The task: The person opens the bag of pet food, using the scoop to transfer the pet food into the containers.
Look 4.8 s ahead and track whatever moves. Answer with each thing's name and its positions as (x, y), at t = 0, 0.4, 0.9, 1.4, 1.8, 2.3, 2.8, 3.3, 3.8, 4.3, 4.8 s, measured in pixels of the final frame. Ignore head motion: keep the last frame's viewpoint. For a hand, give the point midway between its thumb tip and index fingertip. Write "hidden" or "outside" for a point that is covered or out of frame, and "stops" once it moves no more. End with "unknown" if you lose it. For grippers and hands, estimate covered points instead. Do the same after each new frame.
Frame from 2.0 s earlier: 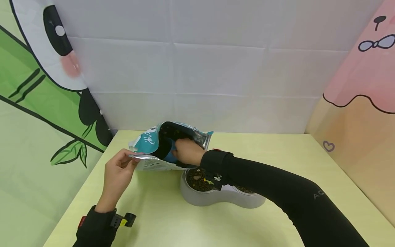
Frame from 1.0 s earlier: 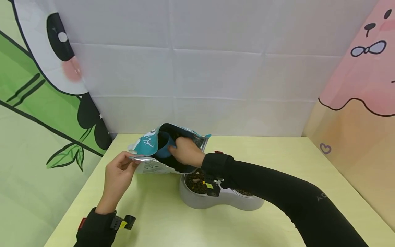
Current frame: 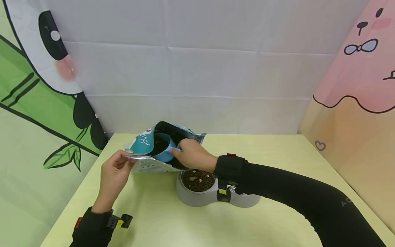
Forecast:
blue plastic scoop: (164, 148) (166, 148) (167, 149) (171, 148) (173, 147) (175, 148) (176, 148) (178, 147) (181, 147) (187, 150) (195, 146)
right hand: (173, 155) (176, 156) (180, 157) (184, 157) (186, 156) (189, 157) (191, 156) (196, 155) (201, 156) (209, 159) (219, 156)

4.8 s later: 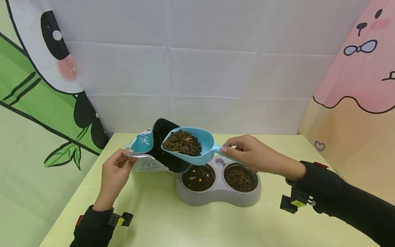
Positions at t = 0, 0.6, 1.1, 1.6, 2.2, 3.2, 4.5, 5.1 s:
blue plastic scoop: (192, 145) (207, 136) (223, 128) (235, 125) (239, 136) (225, 164) (219, 169) (215, 166)
right hand: (217, 155) (232, 146) (246, 138) (255, 136) (256, 147) (241, 166) (230, 167) (227, 164)

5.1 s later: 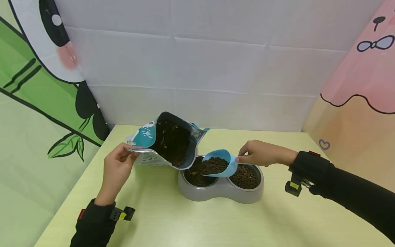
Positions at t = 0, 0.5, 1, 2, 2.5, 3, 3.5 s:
blue plastic scoop: (220, 163) (223, 161) (229, 162) (227, 161) (220, 159) (221, 159) (229, 158)
right hand: (231, 161) (234, 160) (239, 161) (236, 159) (231, 158) (232, 157) (241, 159)

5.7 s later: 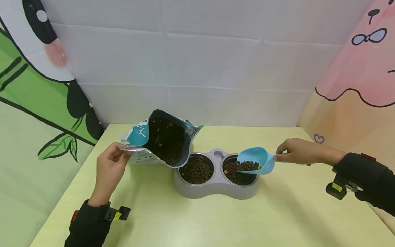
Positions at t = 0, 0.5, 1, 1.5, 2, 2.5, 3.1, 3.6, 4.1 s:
teal and white pet food bag: (158, 140) (158, 140) (158, 140) (159, 140) (159, 140) (159, 139) (159, 135) (158, 131) (156, 125)
blue plastic scoop: (257, 161) (264, 160) (265, 157) (262, 157) (260, 154) (259, 148) (266, 147) (266, 146) (269, 142)
left hand: (126, 150) (126, 149) (126, 149) (126, 150) (127, 150) (127, 148) (126, 142) (123, 131) (120, 119)
right hand: (268, 161) (275, 160) (275, 158) (274, 159) (273, 158) (273, 157) (276, 158) stops

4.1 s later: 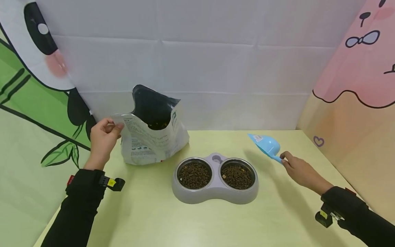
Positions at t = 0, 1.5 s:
teal and white pet food bag: (153, 130) (150, 122)
blue plastic scoop: (267, 145) (268, 164)
left hand: (117, 124) (113, 110)
right hand: (275, 159) (278, 179)

